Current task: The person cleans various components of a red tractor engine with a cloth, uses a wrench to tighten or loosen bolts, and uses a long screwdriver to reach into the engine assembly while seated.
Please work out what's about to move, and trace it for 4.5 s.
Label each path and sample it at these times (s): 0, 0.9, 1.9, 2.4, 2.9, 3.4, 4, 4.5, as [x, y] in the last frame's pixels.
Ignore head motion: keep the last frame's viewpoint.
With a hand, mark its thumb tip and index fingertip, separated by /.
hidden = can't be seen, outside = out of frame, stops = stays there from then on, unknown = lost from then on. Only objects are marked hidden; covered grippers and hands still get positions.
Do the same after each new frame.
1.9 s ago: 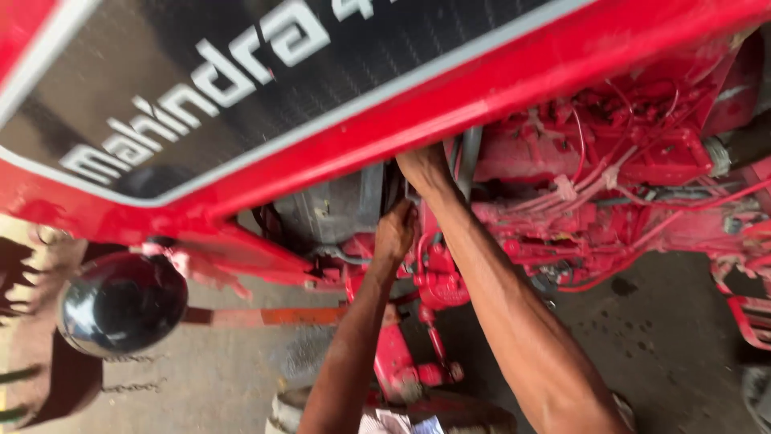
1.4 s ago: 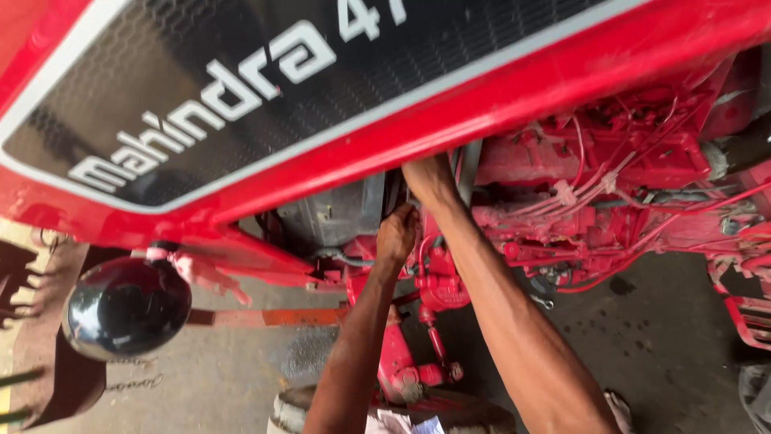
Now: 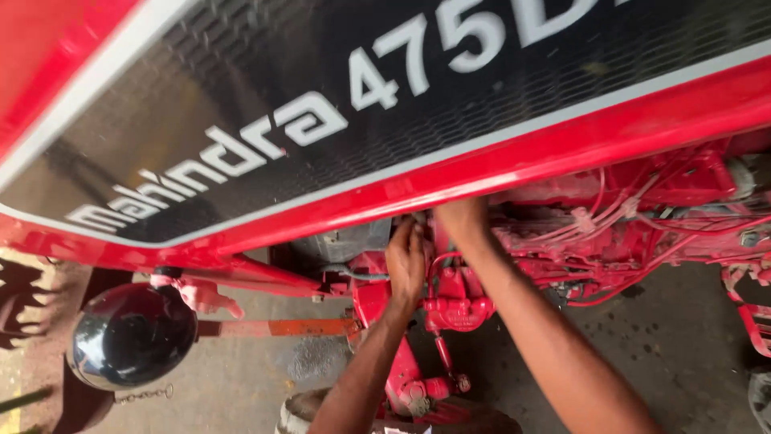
silver ring spanner: hidden hidden hidden hidden [432, 246] [453, 281] hidden hidden
left hand: [414, 225]/[421, 218] [426, 198]/[410, 196] [429, 207]/[411, 197] [430, 213]/[419, 206] [426, 232]/[419, 226] [419, 290]/[427, 295] [409, 210]/[409, 197] [409, 215]/[409, 205]
right hand: [429, 180]/[432, 172] [419, 160]/[422, 156] [407, 178]/[410, 170] [413, 203]/[415, 191] [435, 267]/[442, 246] [451, 277]/[445, 260] [414, 171]/[416, 169] [417, 158]/[417, 152]

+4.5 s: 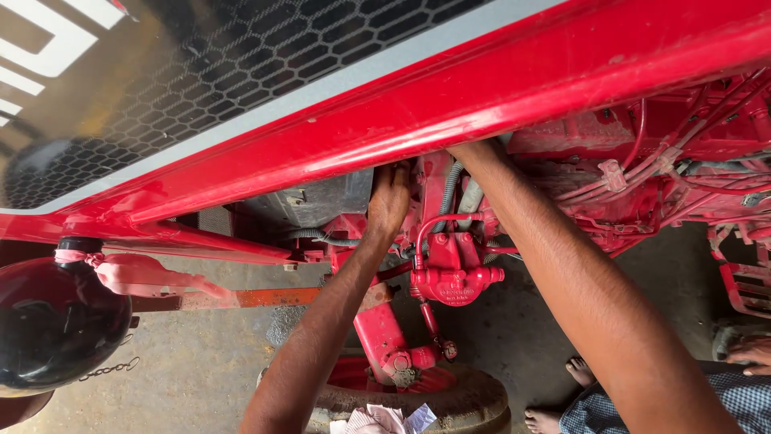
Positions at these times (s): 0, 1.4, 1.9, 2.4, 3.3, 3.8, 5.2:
silver ring spanner: hidden hidden [467, 211] [467, 218] hidden hidden [446, 257]
left hand: [401, 170]/[400, 159] [410, 172]/[406, 143] [400, 162]/[415, 152] [403, 157]/[415, 152] [401, 145]/[412, 152] [403, 147]/[411, 152] [403, 188]/[420, 173]
right hand: [414, 96]/[414, 89] [413, 113]/[413, 107] [429, 151]/[417, 159] [434, 172]/[425, 164] [398, 91]/[400, 82] [410, 132]/[405, 126] [442, 209]/[413, 209]

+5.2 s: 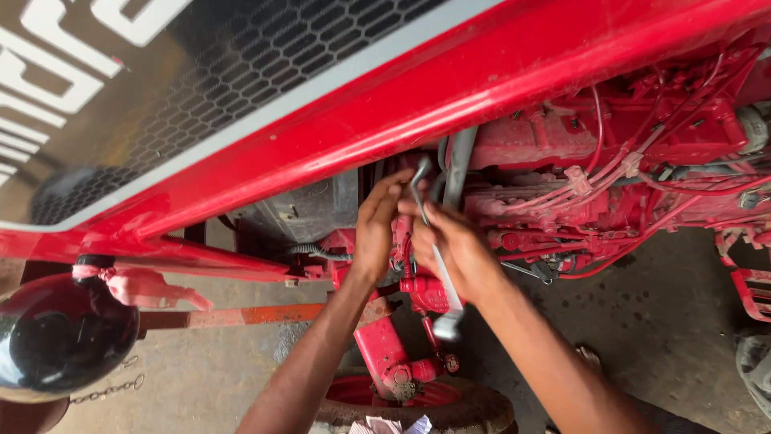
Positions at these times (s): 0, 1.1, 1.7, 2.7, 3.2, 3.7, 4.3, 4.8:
silver ring spanner: [436, 250] [429, 171] [409, 164] [404, 143] [414, 153] [412, 188] [396, 180] [397, 178]
left hand: [395, 188]/[411, 174] [408, 138]/[412, 127] [411, 110]/[416, 112] [413, 110]/[415, 111] [410, 124]/[413, 125] [409, 128]/[411, 127] [395, 124]/[405, 123] [402, 124]/[410, 125]
right hand: [430, 205]/[404, 206] [429, 159]/[419, 141] [407, 127]/[408, 125] [406, 112]/[408, 110] [425, 150]/[417, 133] [417, 149]/[418, 137] [407, 143]/[406, 132] [402, 141]/[410, 124]

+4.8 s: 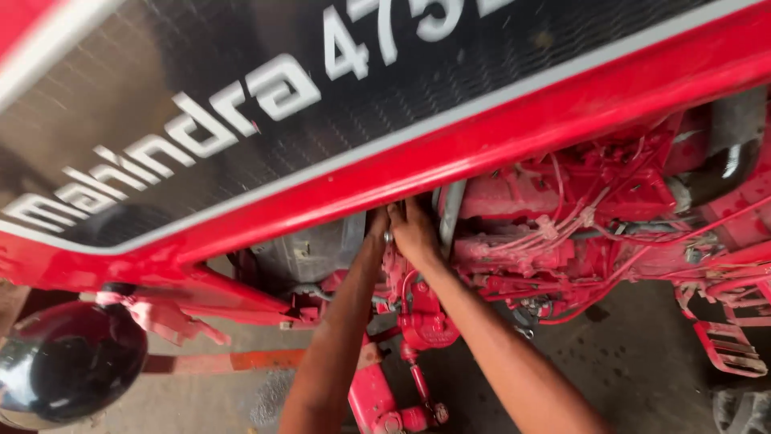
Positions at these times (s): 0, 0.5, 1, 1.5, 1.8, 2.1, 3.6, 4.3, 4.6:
silver ring spanner: [388, 236] [414, 217] [408, 214] [400, 211] [389, 211] [392, 214] [402, 221] [401, 245] [419, 290]
left hand: [390, 188]/[397, 188] [399, 182]/[404, 182] [394, 184]/[400, 187] [394, 188]/[399, 190] [394, 191]/[399, 192] [395, 188]/[402, 194] [399, 197]/[404, 202] [401, 197]/[409, 202] [399, 210]/[410, 215]
right hand: [393, 205]/[399, 191] [409, 213]/[408, 188] [420, 170]/[415, 182] [411, 194]/[403, 197] [402, 195]/[393, 197] [381, 216]/[382, 202] [390, 237]/[406, 216] [383, 245]/[405, 221] [390, 233]/[399, 216]

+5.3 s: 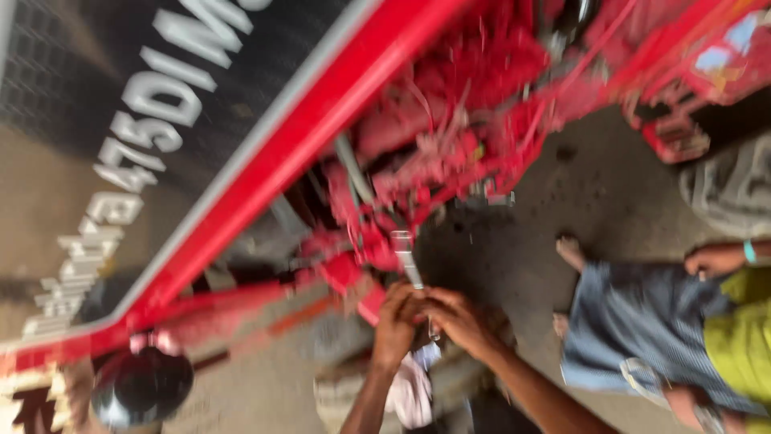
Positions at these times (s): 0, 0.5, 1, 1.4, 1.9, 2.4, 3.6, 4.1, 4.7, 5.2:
silver ring spanner: [416, 281] [487, 326] [526, 296] [598, 260] [577, 222] [490, 259] [417, 257] [420, 261] [423, 268] [432, 266]
pale pink cloth: [411, 388] [405, 372] [556, 299] [602, 244] [559, 257] [487, 317] [375, 261] [385, 263] [382, 266] [379, 269]
left hand: [416, 291]/[423, 287] [395, 366]/[394, 350] [523, 292]/[518, 286] [559, 228]/[567, 226] [518, 246]/[530, 246] [467, 312]/[458, 294] [342, 226]/[342, 220] [357, 232]/[347, 223] [354, 232]/[356, 222] [377, 269]/[367, 263]
right hand: [422, 303]/[418, 296] [489, 339]/[482, 347] [540, 312]/[529, 314] [623, 269]/[608, 281] [634, 205]/[594, 211] [475, 248]/[469, 255] [399, 223]/[400, 239] [401, 225]/[400, 238] [410, 232]/[404, 239] [436, 261]/[431, 278]

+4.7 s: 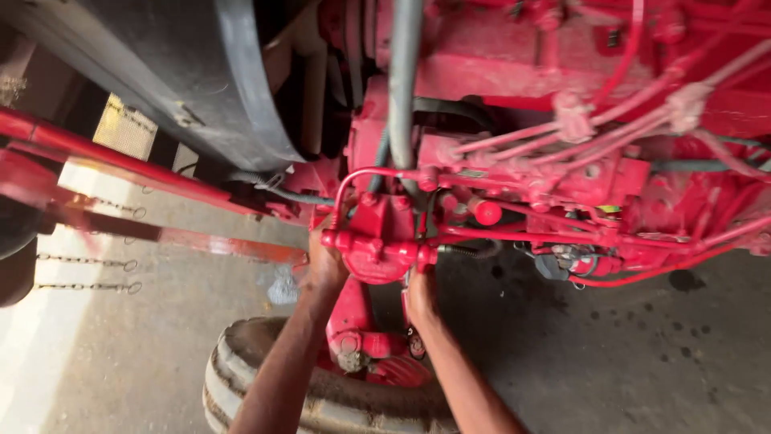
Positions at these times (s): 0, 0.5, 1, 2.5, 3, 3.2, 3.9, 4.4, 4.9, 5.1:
pale pink cloth: [347, 278] [341, 280] outside hidden outside outside [358, 410] outside outside outside
left hand: [340, 210]/[354, 198] [339, 278]/[335, 261] outside unknown
right hand: [421, 251]/[408, 255] [430, 312]/[409, 331] [468, 421]/[463, 410] unknown

